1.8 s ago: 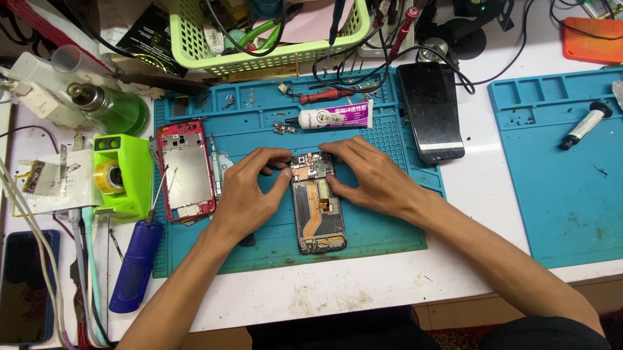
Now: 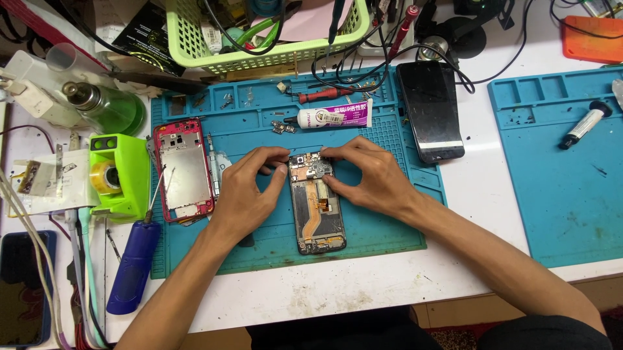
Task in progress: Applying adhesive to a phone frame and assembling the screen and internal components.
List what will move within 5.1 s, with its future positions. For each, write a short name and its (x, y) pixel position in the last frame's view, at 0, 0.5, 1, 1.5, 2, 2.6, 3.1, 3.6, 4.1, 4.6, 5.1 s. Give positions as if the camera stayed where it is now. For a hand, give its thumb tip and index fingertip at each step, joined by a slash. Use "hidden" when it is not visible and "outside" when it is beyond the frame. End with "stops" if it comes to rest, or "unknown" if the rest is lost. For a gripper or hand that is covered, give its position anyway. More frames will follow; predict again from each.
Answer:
opened phone with exposed circuit board: (316, 203) (316, 203) (316, 203) (316, 203) (316, 203) (316, 203) (316, 203) (322, 207) (325, 212) stops
left hand: (281, 166)/(289, 152) (280, 166)/(289, 153) (299, 183)/(310, 181) (300, 183)/(310, 182) (300, 182)/(310, 179) (299, 184)/(309, 183) (296, 183)/(307, 171) (299, 187)/(306, 156) (304, 188)/(309, 161) (304, 185)/(308, 163) (212, 146)/(206, 137)
right hand: (329, 174)/(322, 151) (332, 171)/(318, 152) (329, 170)/(318, 158) (329, 169)/(320, 161) (329, 170)/(319, 160) (331, 170)/(318, 157) (326, 175)/(317, 159) (332, 180)/(324, 164) (336, 184)/(328, 166) stops

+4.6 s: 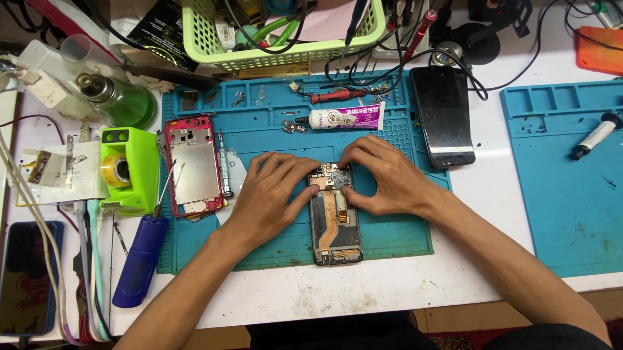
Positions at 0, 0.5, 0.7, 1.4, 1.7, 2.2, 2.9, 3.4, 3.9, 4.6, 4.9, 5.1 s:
red phone frame: (194, 166) (194, 166) (194, 166) (208, 162) (210, 163) (171, 137) (222, 131) stops
silver phone battery with yellow edges: hidden hidden hidden hidden hidden (203, 196) (203, 196) (203, 196) (203, 196) (203, 197) (202, 198) (190, 191)
left hand: (314, 186)/(319, 164) (224, 144)/(218, 135) (226, 150)/(218, 140) (197, 142)/(186, 121) (183, 147)/(181, 117) (133, 120)/(122, 80) (161, 139)/(170, 107) (174, 175)/(169, 154) (167, 179)/(170, 173) (220, 204)/(173, 170) (211, 202)/(170, 178) (192, 193)/(160, 183)

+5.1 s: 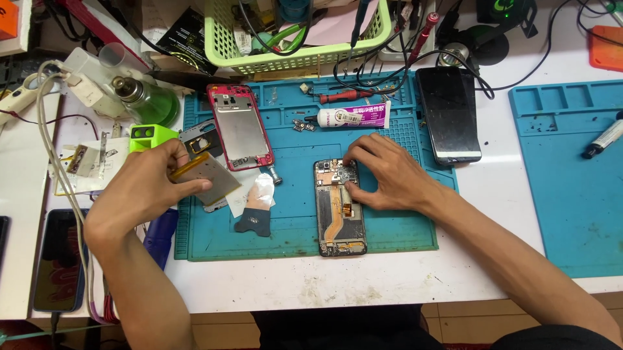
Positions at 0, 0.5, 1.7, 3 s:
silver phone battery with yellow edges: (205, 179) (231, 143) (346, 206) (344, 210)
left hand: (208, 184)/(180, 173) (197, 142)/(212, 133) (348, 186)/(360, 172) (347, 207)/(334, 189)
right hand: (347, 185)/(346, 163) (355, 196)/(347, 167) (345, 182)/(346, 165) (353, 171)/(350, 163)

